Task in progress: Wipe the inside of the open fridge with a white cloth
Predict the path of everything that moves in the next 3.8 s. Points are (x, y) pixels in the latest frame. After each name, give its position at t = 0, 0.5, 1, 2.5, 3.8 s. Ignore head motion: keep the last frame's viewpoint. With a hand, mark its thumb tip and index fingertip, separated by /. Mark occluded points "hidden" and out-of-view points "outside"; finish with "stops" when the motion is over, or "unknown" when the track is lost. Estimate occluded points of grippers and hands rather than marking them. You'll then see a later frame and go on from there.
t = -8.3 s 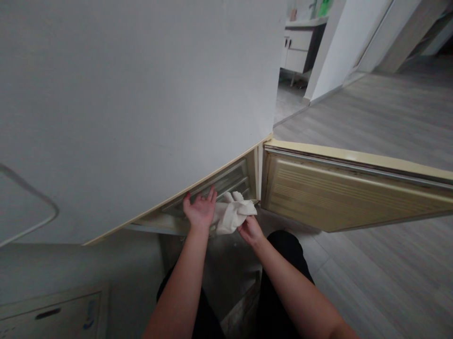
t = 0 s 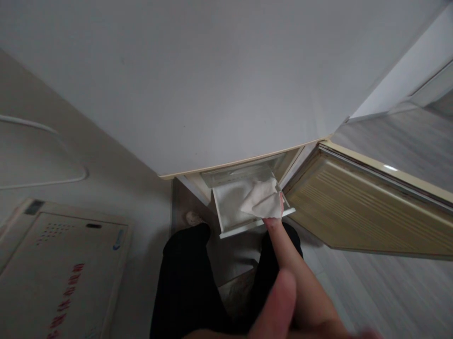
white cloth: hidden hidden (227, 193) (255, 190) (229, 197)
left hand: (238, 290)/(244, 252) (232, 229)/(221, 216) (237, 242)/(229, 222) (234, 242)/(231, 226) (237, 239)/(230, 226)

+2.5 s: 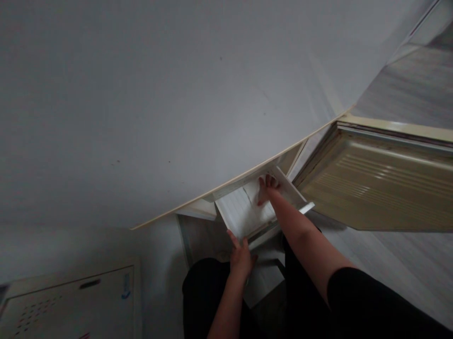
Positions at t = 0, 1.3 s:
white cloth: (263, 190) (236, 204)
right hand: (255, 199)/(259, 180) (247, 233)/(231, 208)

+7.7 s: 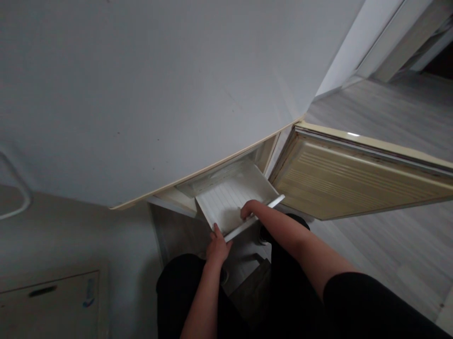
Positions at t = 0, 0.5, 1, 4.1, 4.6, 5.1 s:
white cloth: hidden hidden (233, 220) (236, 231) (245, 221) (269, 199)
left hand: (230, 240)/(215, 225) (230, 241)/(212, 223) (229, 244)/(216, 224) (217, 231)/(213, 223) (220, 218)/(218, 213) (225, 219)/(222, 213)

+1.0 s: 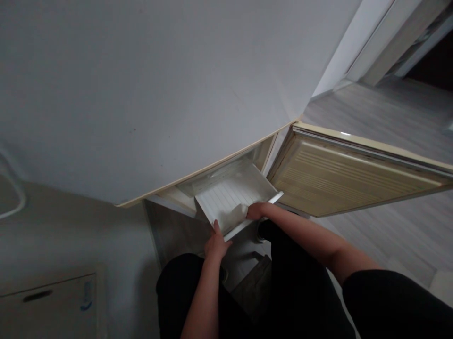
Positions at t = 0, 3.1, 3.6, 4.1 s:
white cloth: (233, 218) (236, 228) (245, 218) (267, 197)
left hand: (229, 241)/(216, 222) (217, 228)/(213, 221) (220, 216)/(218, 211) (225, 216)/(222, 211)
right hand: (247, 218)/(248, 216) (224, 245)/(219, 232) (244, 219)/(245, 208) (272, 200)/(277, 199)

